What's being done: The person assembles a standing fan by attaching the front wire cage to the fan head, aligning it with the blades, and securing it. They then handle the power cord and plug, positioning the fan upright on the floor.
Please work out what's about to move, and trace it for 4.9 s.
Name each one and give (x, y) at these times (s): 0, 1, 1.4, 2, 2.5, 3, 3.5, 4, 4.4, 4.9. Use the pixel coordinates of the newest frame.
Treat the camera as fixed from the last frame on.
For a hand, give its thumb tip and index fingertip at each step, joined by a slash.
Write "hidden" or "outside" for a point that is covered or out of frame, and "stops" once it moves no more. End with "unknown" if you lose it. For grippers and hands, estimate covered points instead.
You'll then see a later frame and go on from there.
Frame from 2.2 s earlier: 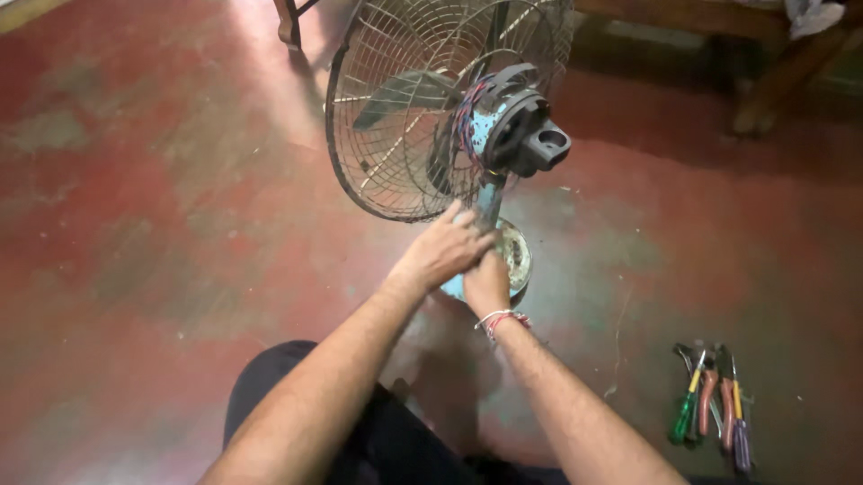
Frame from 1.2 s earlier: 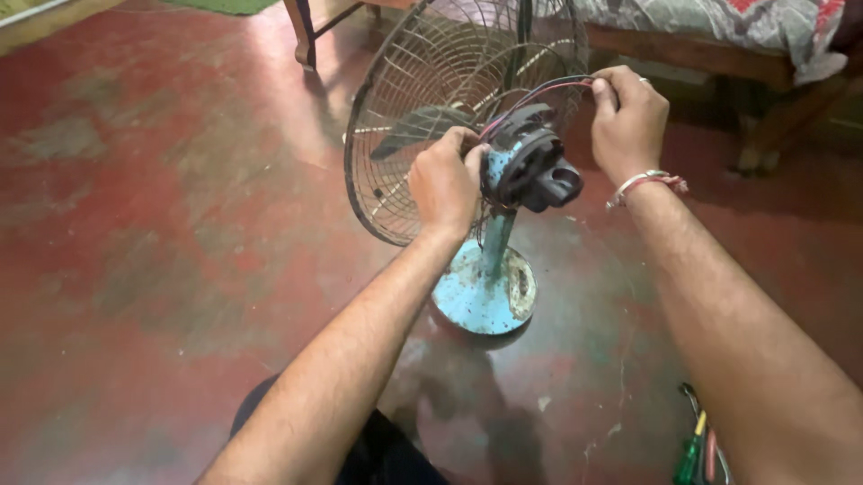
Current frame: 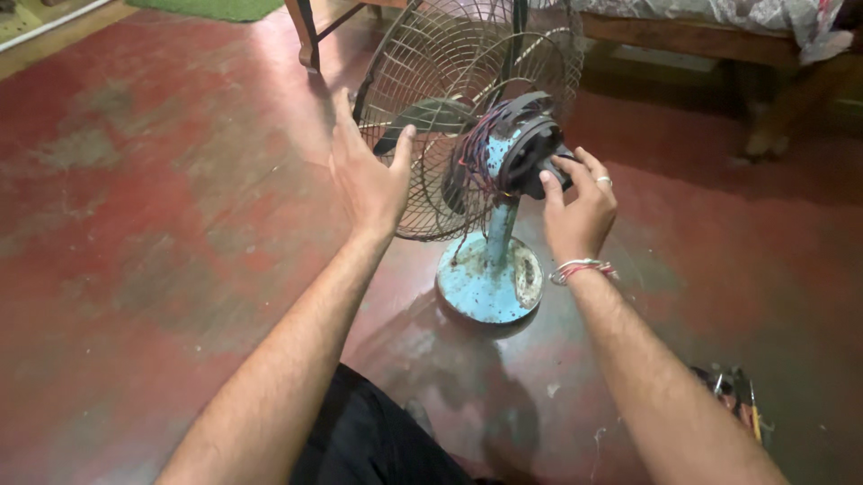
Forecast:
blue table fan with wire cage: (488, 162) (512, 183) (507, 182) (520, 189) (531, 190) (528, 200) (534, 200) (529, 204) (544, 177) (544, 177)
left hand: (410, 129)/(334, 82) (607, 306)/(571, 226) (592, 313)/(579, 251) (446, 239)/(369, 198) (463, 277)/(433, 248) (488, 315)/(466, 262) (489, 301)/(475, 259) (490, 298)/(477, 256) (489, 306)/(473, 257) (458, 300)/(440, 246)
right hand: (546, 175)/(560, 157) (592, 251)/(598, 224) (610, 319)/(638, 264) (631, 290)/(674, 260) (517, 332)/(564, 305) (489, 319)/(519, 292) (514, 310)/(546, 277) (511, 308)/(544, 267) (511, 320)/(538, 272) (542, 336)/(581, 280)

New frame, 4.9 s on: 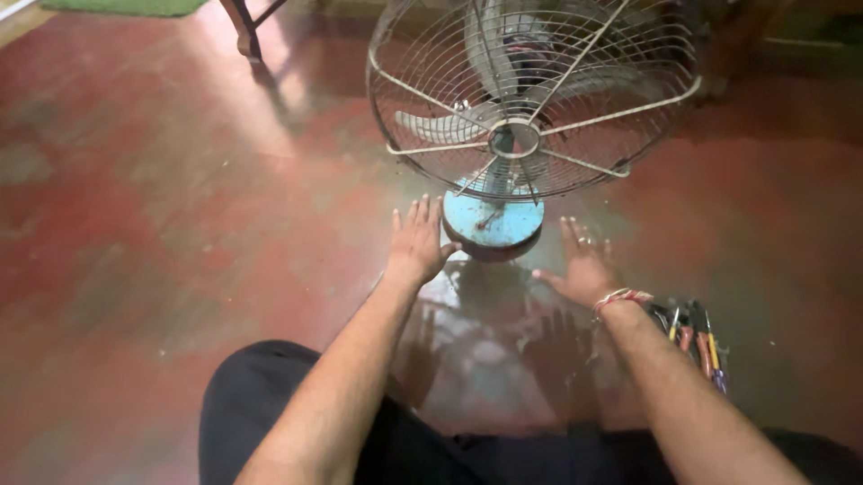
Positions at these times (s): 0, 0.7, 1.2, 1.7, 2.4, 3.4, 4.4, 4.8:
left hand: (458, 249)/(435, 201) (491, 217)/(471, 191) (493, 223)/(478, 149) (507, 215)/(482, 136) (496, 203)/(477, 129) (479, 202)/(463, 134) (491, 190)/(469, 132) (491, 191)/(470, 133)
right hand: (538, 274)/(567, 219) (596, 203)/(621, 184) (584, 217)/(643, 136) (585, 219)/(647, 134) (590, 210)/(651, 126) (588, 218)/(649, 135) stops

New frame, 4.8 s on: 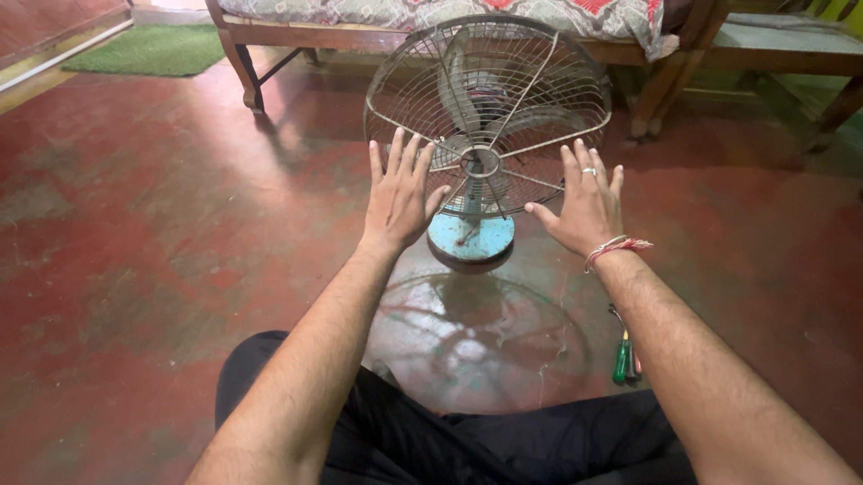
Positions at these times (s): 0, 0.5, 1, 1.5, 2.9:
left hand: (447, 188)/(428, 143) (445, 192)/(426, 146) (446, 185)/(428, 143) (330, 54)/outside (423, 115)/(412, 62)

